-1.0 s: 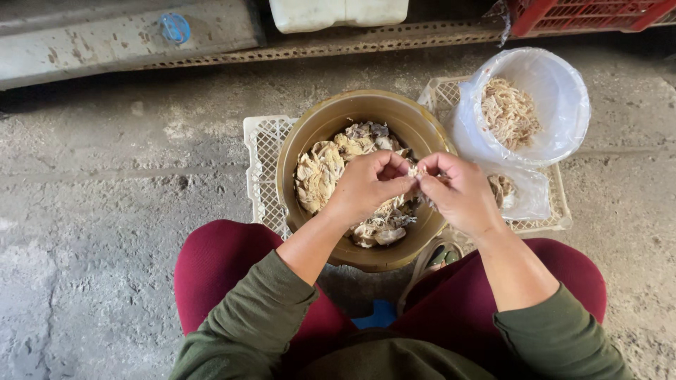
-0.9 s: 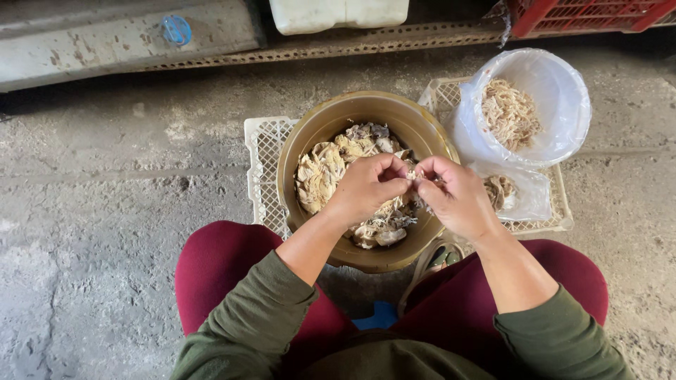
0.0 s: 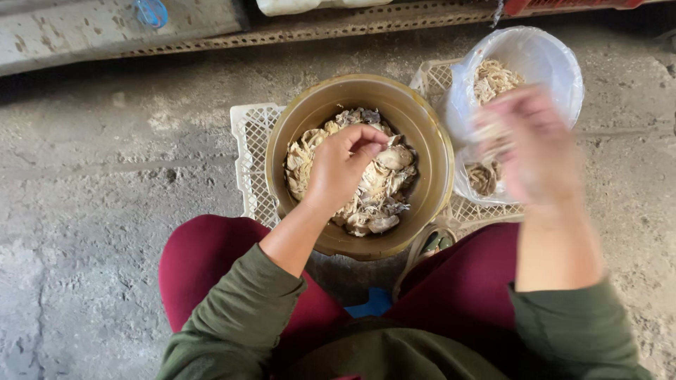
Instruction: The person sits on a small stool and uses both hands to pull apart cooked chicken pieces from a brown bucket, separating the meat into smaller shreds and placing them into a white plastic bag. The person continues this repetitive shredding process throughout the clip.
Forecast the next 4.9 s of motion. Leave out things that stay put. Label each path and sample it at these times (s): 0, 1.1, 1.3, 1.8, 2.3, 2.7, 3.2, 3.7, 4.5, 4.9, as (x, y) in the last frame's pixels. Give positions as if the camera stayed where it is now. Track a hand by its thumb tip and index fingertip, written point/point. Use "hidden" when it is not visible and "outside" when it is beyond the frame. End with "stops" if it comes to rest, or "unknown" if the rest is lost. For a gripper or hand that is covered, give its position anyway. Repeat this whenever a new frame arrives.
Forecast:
pale cooked chicken piece: (394, 158) (370, 142) (373, 143) (387, 160) (409, 155) (391, 161) (396, 150) (384, 159) (380, 163) (384, 152)
left hand: (378, 150)/(386, 143) (353, 154)/(353, 145) (363, 158)/(353, 134) (378, 172)/(380, 152) (373, 164)/(380, 147) (384, 167)/(385, 158) (375, 159)/(371, 147) (383, 170)/(381, 159) (388, 180)/(384, 160) (374, 166)/(370, 145)
right hand: (499, 112)/(499, 118) (366, 152)/(365, 137) (375, 154)/(367, 132) (389, 172)/(388, 148) (431, 151)/(416, 134) (404, 171)/(401, 152) (421, 142)/(420, 133) (395, 175)/(392, 159) (399, 169)/(397, 154) (426, 143)/(421, 136)

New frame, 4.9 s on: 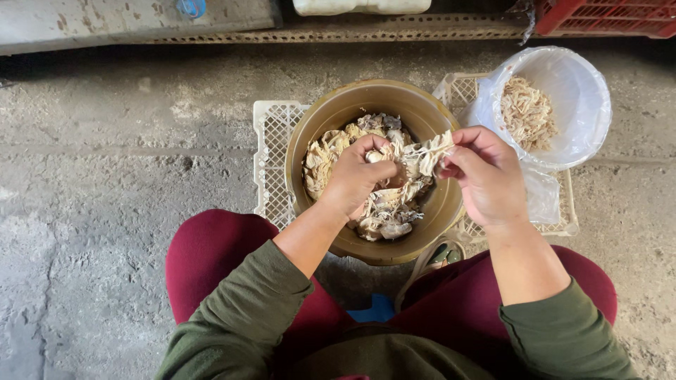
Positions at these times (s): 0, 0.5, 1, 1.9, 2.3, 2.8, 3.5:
pale cooked chicken piece: (407, 156) (400, 162) (385, 167) (377, 155) (410, 164) (405, 157) (417, 165)
left hand: (396, 170)/(393, 148) (408, 179)/(403, 161) (392, 188)/(390, 163) (384, 164)/(383, 144) (419, 176)/(419, 157) (411, 168)/(412, 156) (425, 178)/(430, 165)
right hand: (452, 150)/(447, 142) (424, 170)/(419, 159) (412, 171)/(412, 160) (457, 149)/(451, 136) (432, 177)/(432, 168) (448, 172)/(446, 170) (442, 178)/(440, 175)

